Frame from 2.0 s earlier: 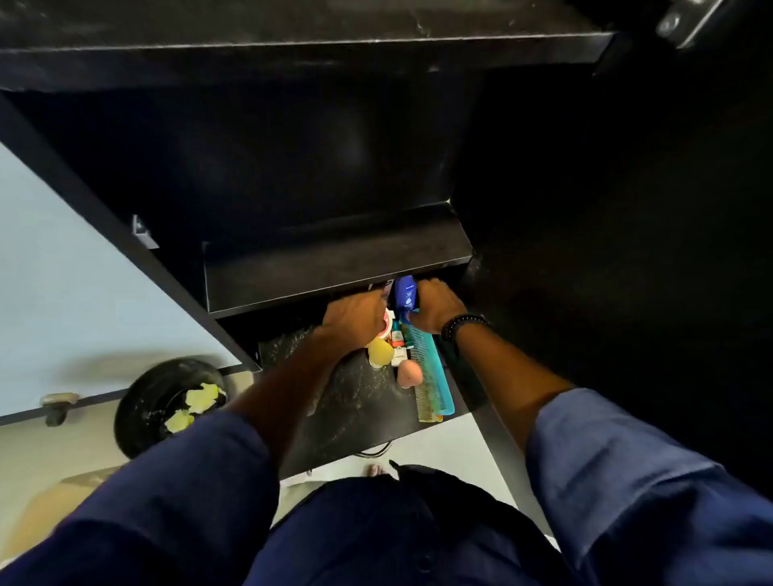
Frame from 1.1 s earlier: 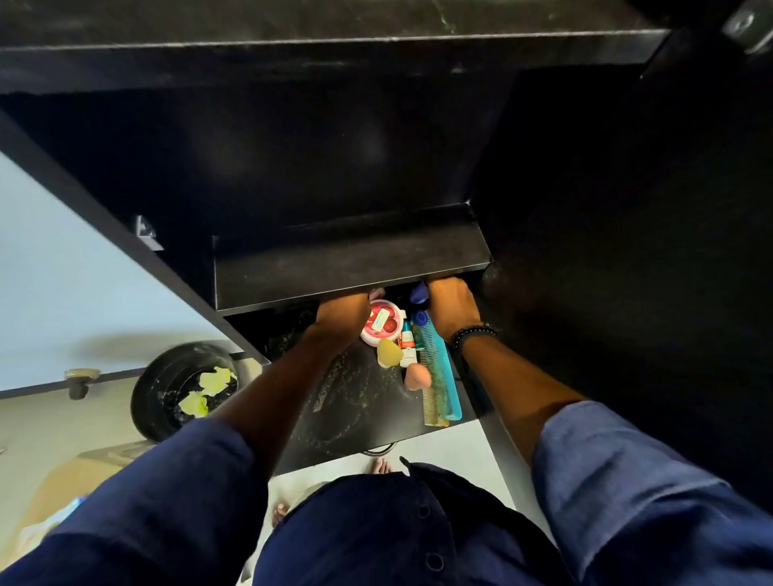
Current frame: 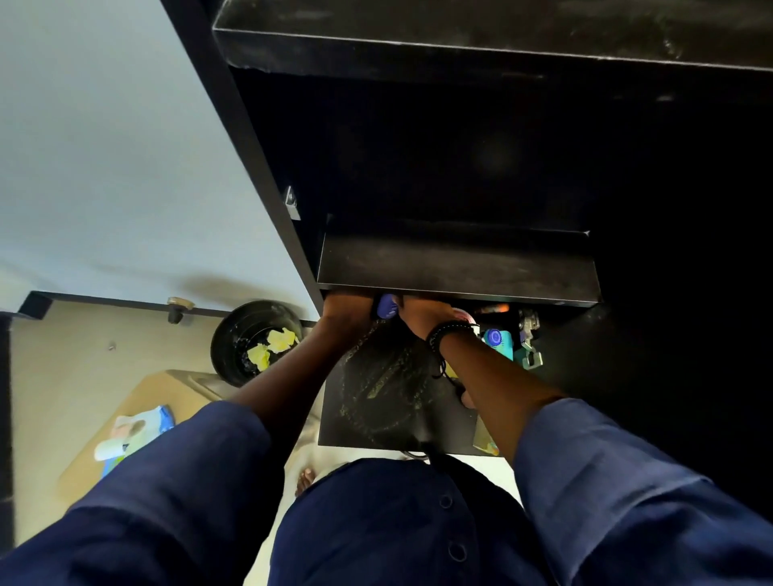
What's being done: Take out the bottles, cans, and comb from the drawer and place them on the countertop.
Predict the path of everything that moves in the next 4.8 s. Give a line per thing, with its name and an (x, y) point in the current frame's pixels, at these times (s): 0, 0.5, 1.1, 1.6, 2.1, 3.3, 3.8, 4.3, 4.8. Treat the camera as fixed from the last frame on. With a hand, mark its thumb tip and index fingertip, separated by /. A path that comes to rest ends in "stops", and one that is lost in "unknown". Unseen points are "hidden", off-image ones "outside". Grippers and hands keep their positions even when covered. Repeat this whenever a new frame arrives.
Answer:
yellow cosmetic tube: (453, 365) (453, 365) (453, 365) (451, 364) (395, 363) (348, 345) (346, 346) (339, 339) (337, 343)
round red and white jar: (465, 319) (465, 319) (465, 319) (465, 319) (465, 319) (445, 334) (409, 343) (364, 332) (369, 333)
left hand: (373, 300)/(365, 299) (377, 314)/(373, 305) (397, 361)/(402, 316) (416, 374)/(428, 339) (389, 385)/(394, 343) (347, 351)/(340, 337) (340, 346)/(336, 330) (337, 345)/(330, 333) (344, 357)/(328, 327)
right hand: (398, 302)/(395, 296) (396, 304)/(397, 293) (459, 347)/(466, 318) (458, 360)/(465, 356) (404, 354)/(403, 346) (441, 358)/(455, 318) (402, 367)/(415, 320) (359, 355)/(368, 316) (389, 372)/(402, 333)

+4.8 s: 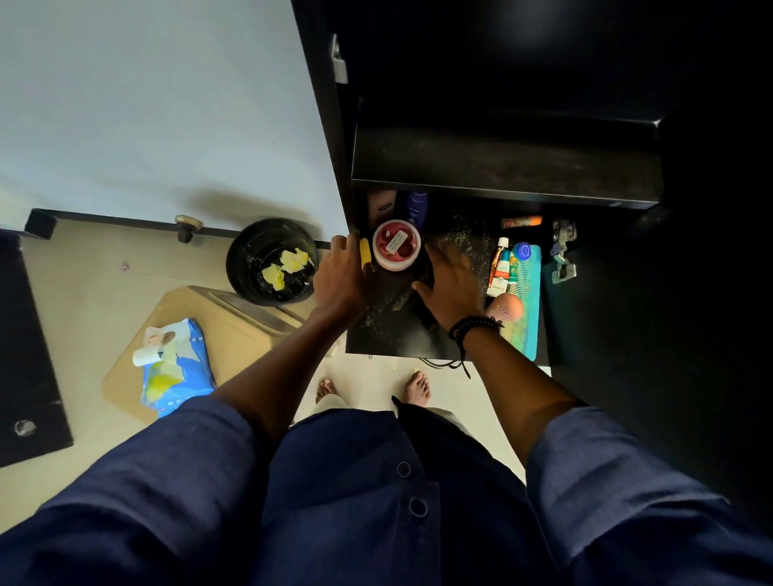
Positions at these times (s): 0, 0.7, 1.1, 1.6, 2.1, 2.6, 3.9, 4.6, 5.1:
peach cosmetic tube: (505, 309) (483, 299) (391, 281) (373, 270) stops
teal comb: (528, 302) (528, 302) (528, 302) (528, 302) (528, 302) (531, 289) (540, 309) (467, 314) (408, 329)
yellow and orange patterned comb: (512, 329) (512, 329) (512, 329) (512, 329) (512, 329) (511, 329) (520, 337) (461, 328) (385, 327)
left hand: (374, 266)/(356, 234) (386, 303)/(377, 260) (366, 294)/(351, 256) (360, 316)/(348, 272) (380, 322)/(382, 286) (413, 328)/(419, 298) (439, 341)/(443, 321) (410, 355)/(425, 338) (342, 322)/(355, 311)
right hand: (419, 282)/(432, 243) (487, 294)/(494, 287) (394, 283)/(393, 263) (375, 268)/(376, 256) (454, 267)/(468, 271) (508, 327)/(541, 316) (514, 328)/(530, 331) (460, 342)/(458, 335) (432, 352)/(434, 336)

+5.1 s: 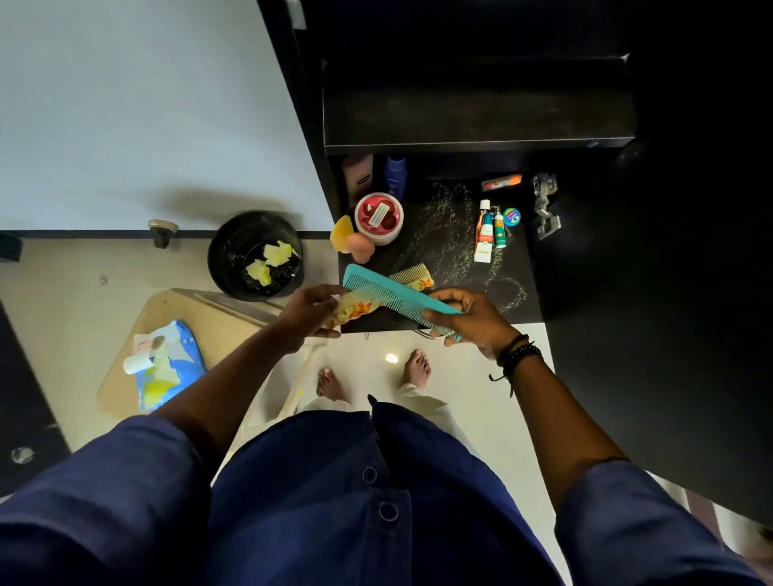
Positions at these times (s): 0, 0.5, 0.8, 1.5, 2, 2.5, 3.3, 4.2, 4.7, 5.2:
teal comb: (401, 295) (386, 280) (380, 271) (375, 277) (382, 276) stops
yellow and orange patterned comb: (377, 296) (369, 286) (362, 290) (369, 289) (337, 289) stops
small white and orange tube: (484, 239) (484, 239) (484, 239) (484, 239) (485, 234) (478, 230) (415, 225) stops
red tube with white cap: (481, 220) (481, 220) (481, 220) (481, 220) (481, 220) (481, 220) (483, 223) (414, 232) (430, 235) (430, 235)
small green tube: (500, 230) (500, 230) (500, 230) (500, 230) (500, 230) (500, 230) (500, 230) (500, 230) (498, 227) (461, 204)
left hand: (334, 301)/(345, 289) (327, 297)/(314, 286) (328, 294)/(313, 282) (327, 291)/(317, 276) (392, 286)/(394, 280) (402, 277)/(403, 274) (394, 279)/(388, 275) (396, 285)/(391, 282) (403, 270)/(402, 275) (403, 266)/(400, 270)
right hand: (427, 318)/(427, 303) (410, 295)/(413, 285) (408, 281)/(423, 265) (431, 268)/(442, 258) (477, 251)/(499, 249) (485, 246)/(496, 249) (478, 233)/(496, 246) (410, 255)/(408, 268) (491, 234)/(506, 238) (461, 212)/(467, 216)

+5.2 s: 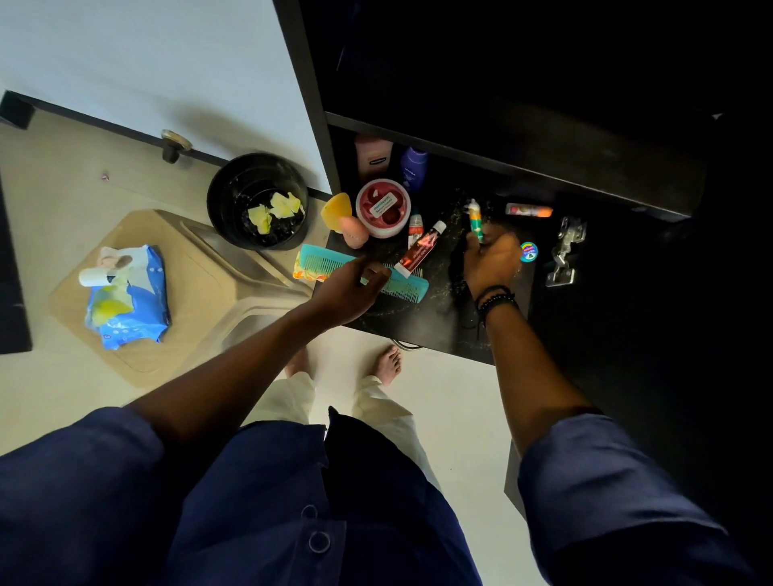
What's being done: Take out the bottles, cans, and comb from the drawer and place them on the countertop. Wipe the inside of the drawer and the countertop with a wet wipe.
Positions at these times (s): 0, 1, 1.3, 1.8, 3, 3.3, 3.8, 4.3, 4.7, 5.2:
teal comb: (362, 272) (363, 271) (363, 271) (363, 272) (362, 274) (345, 272) (351, 271) (320, 267) stops
yellow and orange patterned comb: (308, 272) (308, 272) (308, 273) (308, 272) (308, 272) (302, 274) (325, 276) (301, 273) stops
small green tube: (476, 221) (439, 201) stops
orange lip balm stick: (529, 210) (513, 220) (492, 208) (423, 214) stops
small round blue-lidded tub: (528, 251) (528, 251) (528, 251) (528, 251) (425, 251) (392, 255) stops
yellow wet wipe: (109, 309) (109, 309) (109, 309) (109, 309) (109, 309) (109, 309) (109, 309) (109, 309) (109, 309) (100, 295)
left hand: (388, 271)/(386, 272) (396, 262)/(396, 261) (397, 260)/(396, 260) (397, 266)/(393, 260) (375, 280)/(371, 278) (349, 285)/(348, 281) (311, 296)/(313, 288) (119, 317)/(128, 311) (83, 319)/(100, 297) (93, 324)/(98, 309)
right hand: (472, 230)/(478, 237) (512, 237)/(515, 221) (487, 213)/(490, 215) (414, 230)/(423, 228) (412, 257)/(421, 246) (378, 263)/(390, 249) (346, 290)/(359, 290) (168, 315)/(173, 293) (128, 322)/(133, 279) (151, 330)/(163, 290)

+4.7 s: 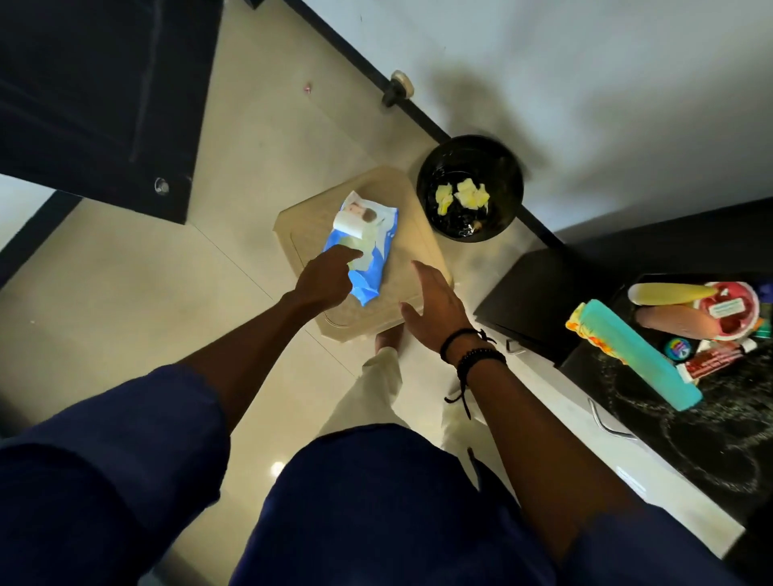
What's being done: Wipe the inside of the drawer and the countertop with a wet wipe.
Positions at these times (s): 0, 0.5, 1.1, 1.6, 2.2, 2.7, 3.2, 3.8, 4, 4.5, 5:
yellow wet wipe: (347, 245) (359, 242) (377, 236) (493, 290) (681, 405) (751, 421) (750, 420) outside (734, 421) outside (718, 463)
left hand: (341, 270)/(356, 252) (332, 270)/(337, 256) (371, 230)/(369, 231) (488, 278)/(498, 277) (716, 411)/(695, 390) outside outside outside outside outside outside
right hand: (404, 304)/(417, 261) (413, 317)/(430, 278) (412, 292)/(426, 262) (503, 300)/(508, 282) (683, 419)/(697, 402) (758, 453)/(768, 430) (715, 445)/(745, 423) (748, 397)/outside (722, 445)/(742, 413) outside (651, 518)/(686, 482)

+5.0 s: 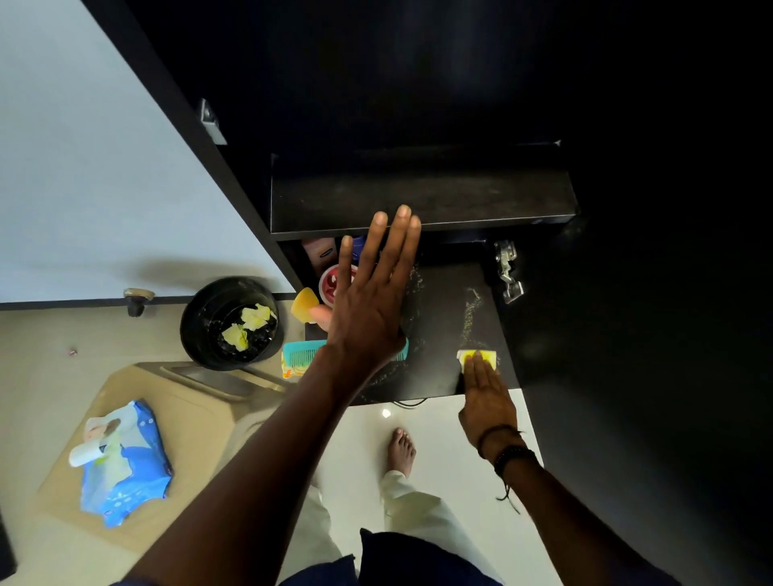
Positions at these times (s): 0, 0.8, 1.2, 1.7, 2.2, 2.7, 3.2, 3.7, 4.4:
yellow wet wipe: (477, 359) (501, 373) (432, 349) (447, 333) (491, 342) (427, 257) (470, 265) (452, 284) (448, 331)
left hand: (398, 313)/(407, 224) (408, 303)/(408, 224) (404, 301)/(407, 225) (407, 298)/(406, 225) (402, 298)/(407, 224) (394, 304)/(406, 222) (388, 301)/(407, 222) (388, 300)/(407, 219) (393, 295)/(407, 220)
right hand: (474, 442)/(475, 391) (496, 444)/(492, 385) (424, 404)/(425, 361) (426, 369)/(442, 330) (491, 368)/(498, 335) (423, 291)/(420, 256) (468, 293)/(479, 265) (453, 308)/(455, 275) (454, 360)/(445, 322)

